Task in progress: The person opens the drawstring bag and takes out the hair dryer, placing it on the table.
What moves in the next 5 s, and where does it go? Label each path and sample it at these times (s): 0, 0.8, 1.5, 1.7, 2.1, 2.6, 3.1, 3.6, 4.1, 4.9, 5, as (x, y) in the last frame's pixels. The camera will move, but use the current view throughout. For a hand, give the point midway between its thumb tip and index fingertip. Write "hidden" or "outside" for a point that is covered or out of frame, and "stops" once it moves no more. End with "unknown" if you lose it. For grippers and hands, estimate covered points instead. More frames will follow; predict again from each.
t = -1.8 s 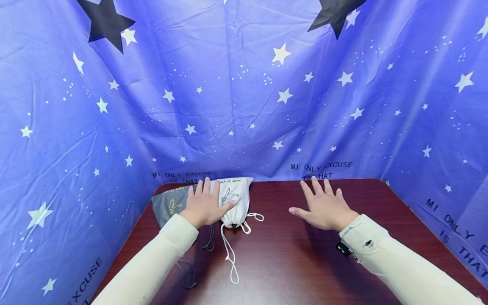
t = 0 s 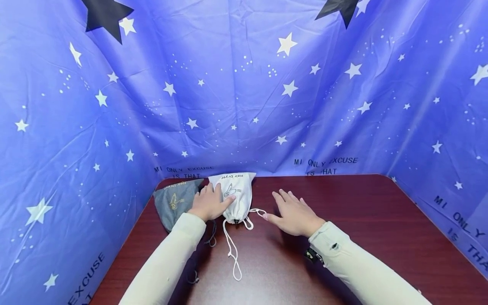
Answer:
right hand: (275, 204) (264, 204) (258, 205) (255, 208) (251, 206) (247, 205) (242, 206) (241, 208) (243, 211) stops

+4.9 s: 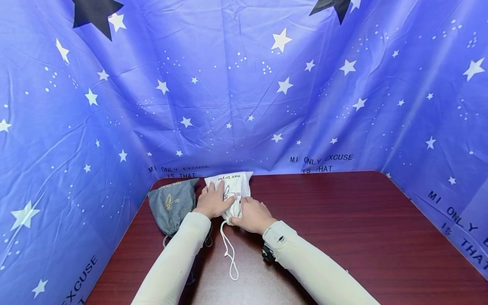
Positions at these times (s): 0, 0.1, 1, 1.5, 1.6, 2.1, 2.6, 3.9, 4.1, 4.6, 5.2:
white drawstring bag: (232, 194) (232, 194) (235, 198) (236, 200) (237, 200) (239, 203) (241, 205) (246, 209) (246, 210) (248, 211) (252, 214)
left hand: (235, 189) (235, 189) (237, 193) (239, 195) (239, 196) (241, 198) (244, 201) (249, 205) (250, 205) (251, 207) (255, 209)
right hand: (242, 210) (242, 210) (244, 216) (246, 218) (246, 218) (249, 220) (252, 223) (258, 229) (259, 229) (260, 231) (264, 235)

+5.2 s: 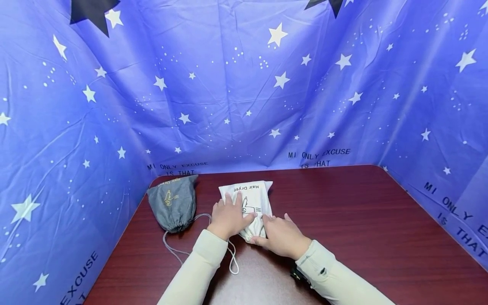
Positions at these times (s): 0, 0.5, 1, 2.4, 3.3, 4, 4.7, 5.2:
white drawstring bag: (251, 208) (254, 211) (256, 213) (263, 219) (263, 218) (264, 214) (265, 205) (266, 204)
left hand: (254, 204) (257, 205) (260, 207) (266, 214) (261, 255) (262, 242) (264, 223) (266, 216)
right hand: (263, 229) (265, 232) (268, 236) (278, 256) (284, 257) (285, 247) (287, 226) (287, 218)

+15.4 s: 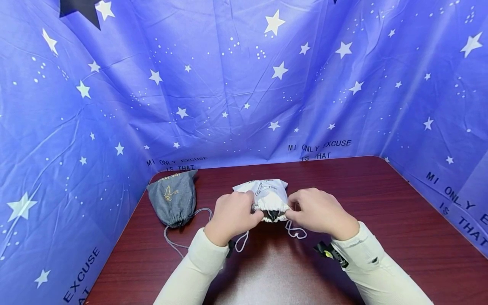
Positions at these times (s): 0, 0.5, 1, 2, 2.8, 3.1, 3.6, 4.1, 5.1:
right hand: (298, 215) (296, 214) (288, 216) (297, 213) (296, 214) (297, 214) (298, 214) stops

